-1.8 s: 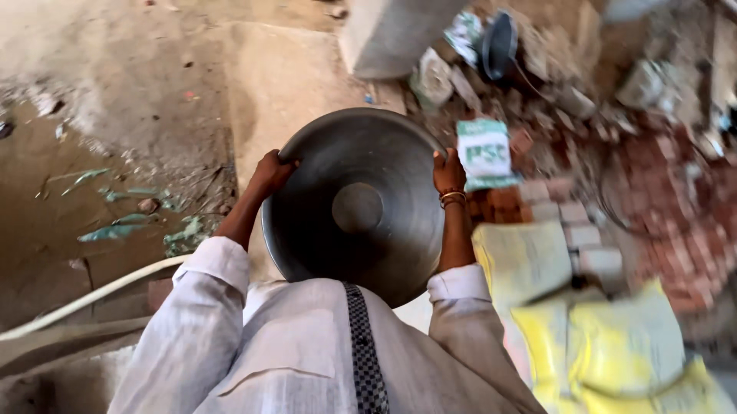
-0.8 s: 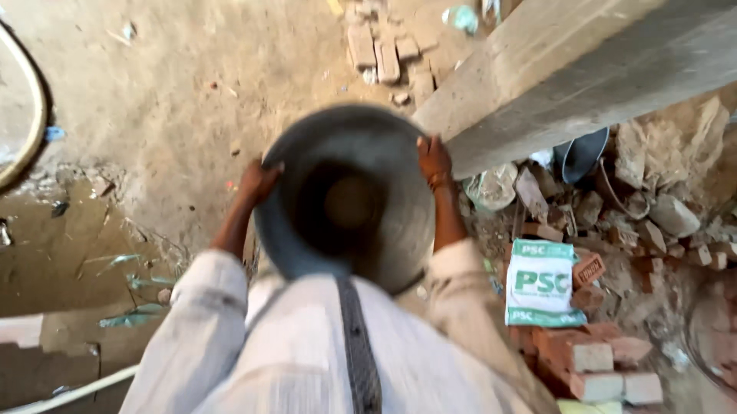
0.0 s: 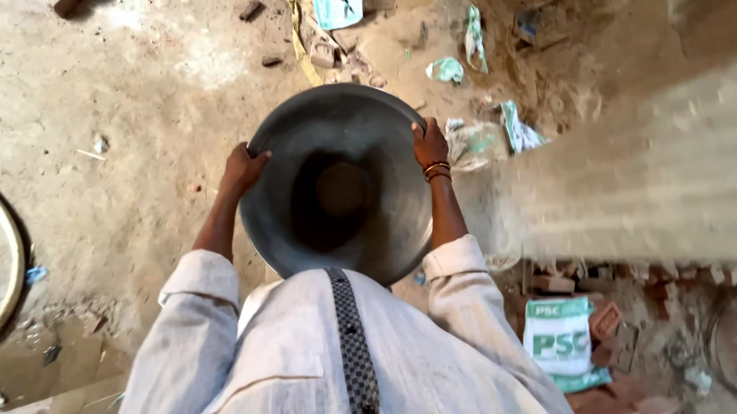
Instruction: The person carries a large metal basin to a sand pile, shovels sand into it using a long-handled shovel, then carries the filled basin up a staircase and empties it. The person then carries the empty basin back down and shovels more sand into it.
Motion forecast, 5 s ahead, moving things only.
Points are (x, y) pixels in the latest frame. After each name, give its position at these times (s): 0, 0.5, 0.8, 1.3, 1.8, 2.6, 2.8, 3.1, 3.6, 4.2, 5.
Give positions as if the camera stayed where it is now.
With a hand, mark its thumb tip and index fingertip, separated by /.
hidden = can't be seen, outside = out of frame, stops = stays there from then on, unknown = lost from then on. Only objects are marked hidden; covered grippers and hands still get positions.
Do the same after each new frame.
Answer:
large metal basin: (339, 186) (369, 132) (399, 111) (445, 83) (463, 65) (501, 84) (495, 93) (511, 101) (609, 88) (580, 85) (580, 85)
left hand: (269, 150)/(254, 149) (322, 55)/(304, 53) (372, 19)/(355, 17) outside outside outside outside (560, 5)/(555, 11) outside outside outside
right hand: (414, 120)/(423, 118) (450, 40)/(458, 42) (496, 24)/(503, 30) (551, 1)/(555, 12) outside (592, 54)/(593, 72) (565, 83)/(557, 93) (556, 94)/(553, 103) (655, 65)/(656, 73) (580, 94)/(581, 103) outside

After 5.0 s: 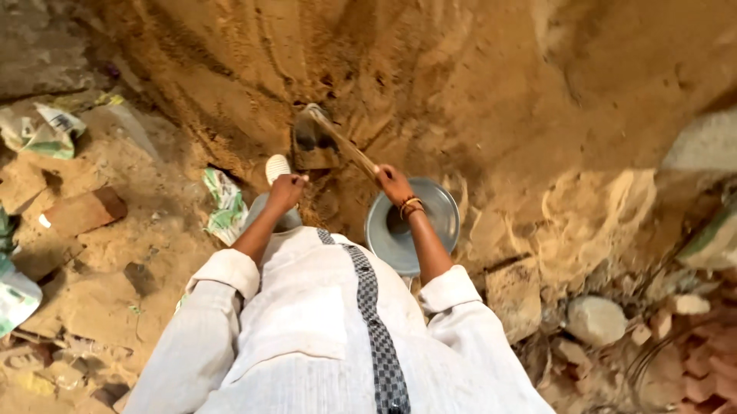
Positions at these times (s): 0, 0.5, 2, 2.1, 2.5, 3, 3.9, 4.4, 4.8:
long wooden-handled shovel: (337, 140) (333, 155) (340, 61) (339, 93) (338, 146) (360, 163) (389, 242) (394, 174) (401, 113)
left hand: (306, 181)/(304, 187) (289, 171)/(296, 186) (372, 100)/(367, 109) (377, 137)/(373, 147) (384, 169)/(385, 182) (400, 193)/(399, 206) (421, 218)/(418, 226) (452, 151)/(448, 157) (428, 132)/(419, 142)
right hand: (379, 173)/(380, 170) (339, 181)/(340, 188) (359, 126)/(357, 107) (368, 165)/(368, 149) (371, 190)/(380, 190) (387, 201)/(387, 206) (468, 366)/(475, 355) (432, 288)/(440, 284) (404, 160)/(407, 153)

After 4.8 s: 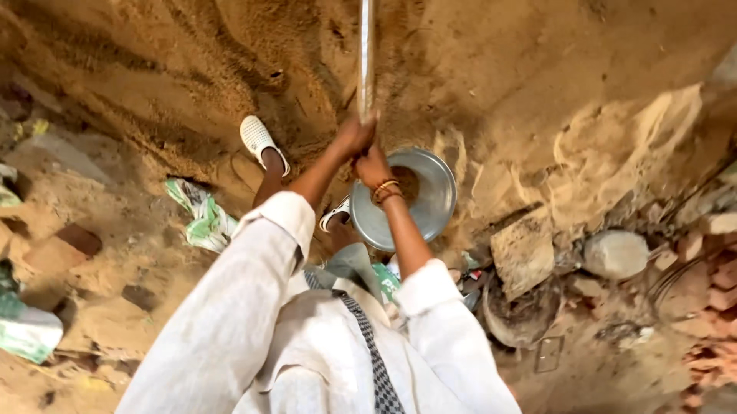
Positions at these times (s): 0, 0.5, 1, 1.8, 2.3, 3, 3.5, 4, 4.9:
long wooden-handled shovel: (366, 58) (330, 153) (349, 141) (432, 166) (402, 102) (353, 169) (392, 214) (405, 195) (292, 213)
left hand: (379, 111)/(373, 121) (354, 229)/(353, 238) (377, 173)/(380, 178) (443, 156)/(441, 158) (396, 171)/(390, 175) (364, 196)/(365, 205) (403, 194)/(401, 201) (404, 182)/(404, 187) (325, 273)/(325, 282)
right hand: (354, 151)/(360, 139) (336, 249)/(335, 251) (376, 227)/(376, 232) (406, 305)/(417, 297) (372, 195)/(375, 182) (347, 212)/(344, 217) (435, 388)/(440, 363) (423, 359)/(427, 352) (313, 295)/(313, 298)

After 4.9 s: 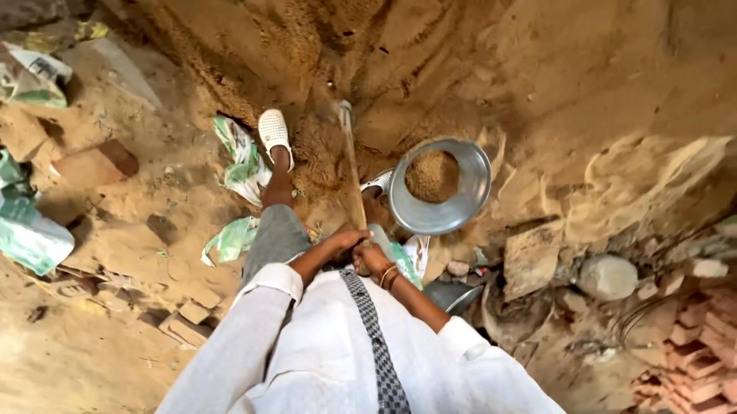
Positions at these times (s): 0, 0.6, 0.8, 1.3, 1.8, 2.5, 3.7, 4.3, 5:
long wooden-handled shovel: (351, 167) (400, 188) (420, 232) (388, 130) (302, 58) (300, 68) (315, 73) stops
left hand: (371, 229)/(368, 237) (422, 198)/(420, 208) (440, 219)/(434, 226) (421, 150)/(418, 156) (308, 142)/(297, 143) (291, 146)/(276, 144) (392, 210)/(381, 203) (449, 239)/(439, 233) (436, 206)/(421, 202)
right hand: (354, 248)/(354, 250) (465, 349)/(467, 324) outside/(485, 404) (449, 314)/(455, 297) (435, 276)/(442, 265) (410, 313)/(409, 309) (538, 289)/(535, 282) (540, 182)/(539, 170) (436, 157)/(442, 124)

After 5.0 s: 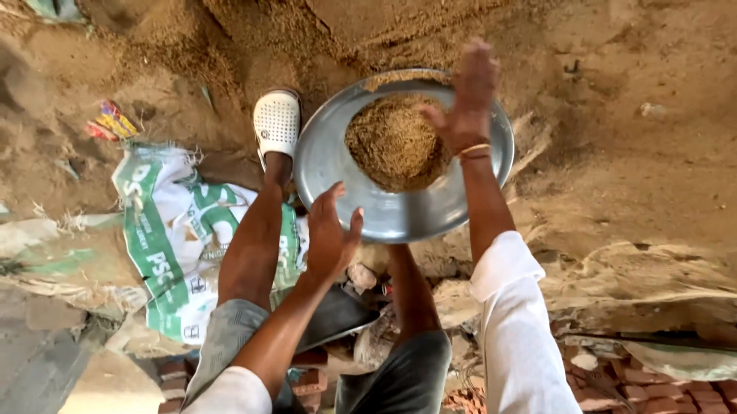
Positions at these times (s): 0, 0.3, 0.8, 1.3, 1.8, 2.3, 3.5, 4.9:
large metal basin: (403, 155) (403, 155) (403, 155) (403, 155) (390, 162) (393, 256) outside hidden
left hand: (359, 215)/(338, 189) (361, 214)/(341, 186) (363, 217)/(343, 190) (358, 220)/(337, 195) (302, 159)/(280, 149) (263, 198)/(247, 203) outside unknown
right hand: (414, 114)/(466, 56) (390, 175)/(395, 114) (380, 183)/(377, 131) (417, 200)/(438, 164) (496, 150)/(503, 145) (551, 276)/(537, 281) outside unknown

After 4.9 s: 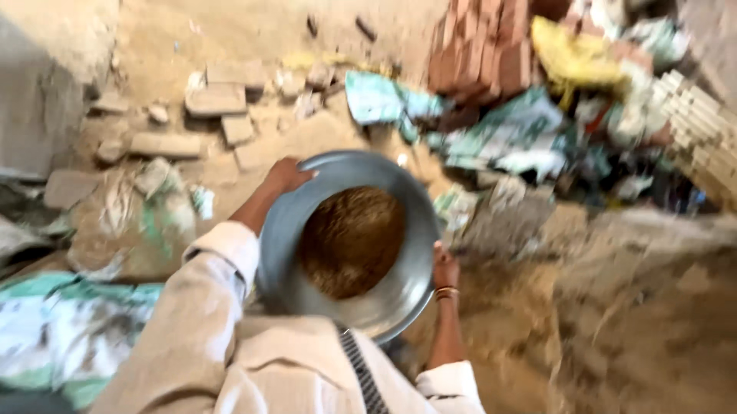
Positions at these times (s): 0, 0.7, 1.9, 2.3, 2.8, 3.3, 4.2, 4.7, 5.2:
large metal basin: (348, 246) (291, 113) outside outside outside outside outside outside outside
left hand: (317, 177)/(303, 169) (202, 63)/(181, 65) outside outside outside outside outside unknown
right hand: (436, 247)/(437, 257) (354, 43)/(368, 70) outside outside outside outside outside outside outside

